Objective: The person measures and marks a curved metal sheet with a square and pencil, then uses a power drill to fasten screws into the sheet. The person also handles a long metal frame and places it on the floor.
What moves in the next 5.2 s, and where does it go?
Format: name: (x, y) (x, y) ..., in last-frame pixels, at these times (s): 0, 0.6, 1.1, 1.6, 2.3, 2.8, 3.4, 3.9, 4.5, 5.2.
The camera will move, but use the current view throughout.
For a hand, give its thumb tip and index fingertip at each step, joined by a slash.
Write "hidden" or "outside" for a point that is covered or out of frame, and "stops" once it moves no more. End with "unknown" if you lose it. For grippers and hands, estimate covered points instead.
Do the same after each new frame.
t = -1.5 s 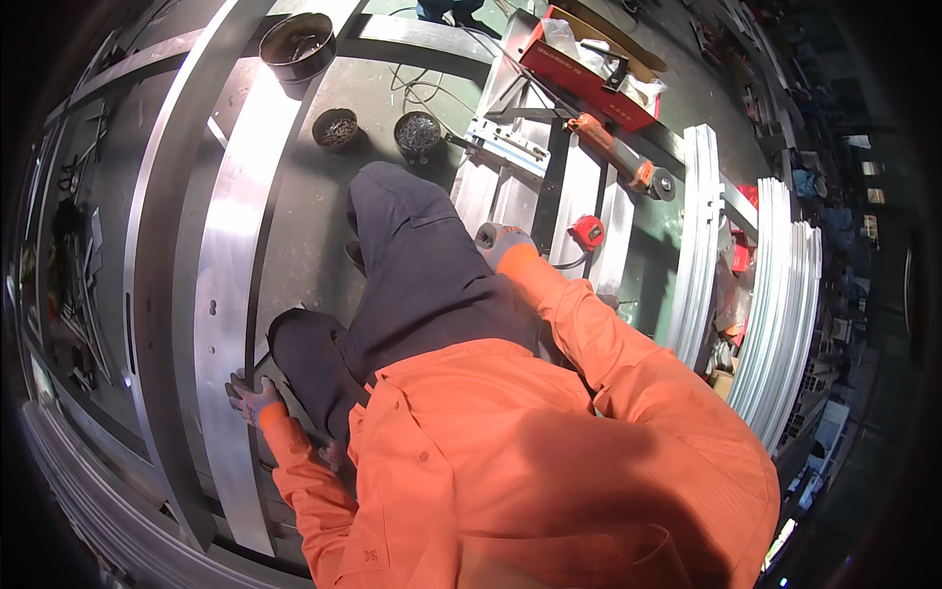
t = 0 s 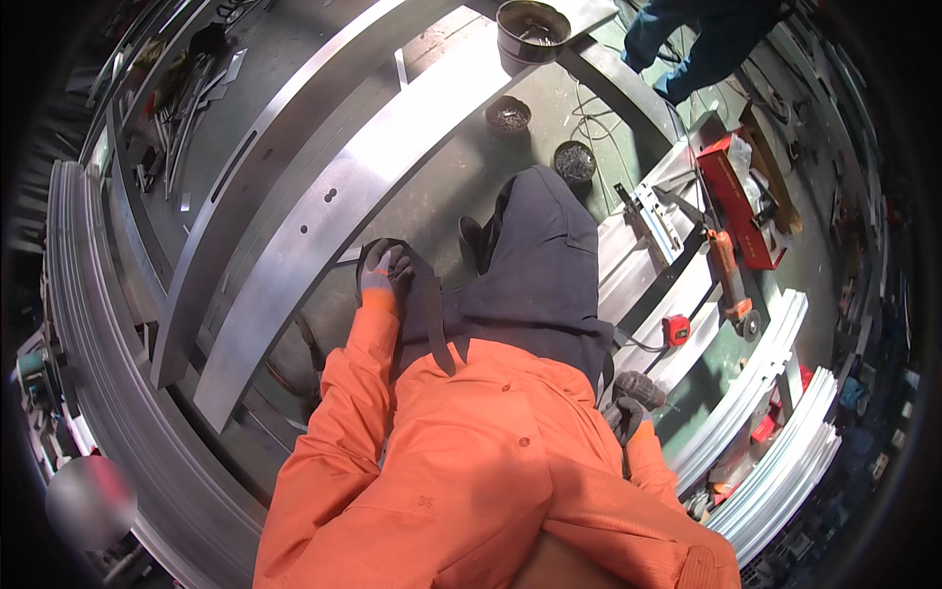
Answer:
round metal can of bits: (531, 32) (531, 32) (531, 32) (528, 31) (655, 93) (661, 102) stops
left hand: (385, 253)/(388, 242) (364, 216)/(390, 207) (353, 184)/(368, 181) (360, 189)/(362, 192) (349, 192)/(356, 192) (346, 215)/(352, 207) (363, 195)/(362, 181) (346, 201)/(354, 203) (344, 203)/(352, 206) (339, 206)/(346, 211)
right hand: (623, 401)/(619, 400) (629, 402)/(633, 410) (564, 105)/(564, 105) (542, 47)/(531, 57) (640, 116)/(631, 119) (638, 311)/(637, 308) (608, 394)/(615, 399) (598, 381)/(622, 387) (596, 381)/(621, 385) (595, 384)/(624, 395)

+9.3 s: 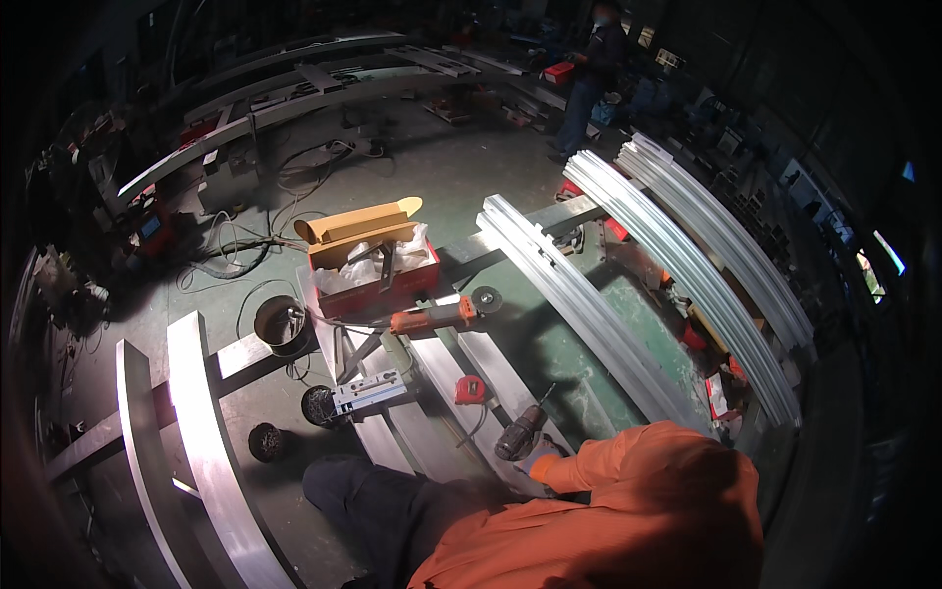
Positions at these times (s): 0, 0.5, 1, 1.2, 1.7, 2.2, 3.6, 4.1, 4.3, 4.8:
right hand: (508, 465)/(539, 430) (514, 465)/(544, 433) (509, 466)/(539, 429) (516, 465)/(546, 428) (508, 463)/(538, 428) (514, 463)/(543, 428) (518, 465)/(538, 434) (516, 462)/(520, 438) (516, 463)/(526, 437) (515, 462)/(528, 434)

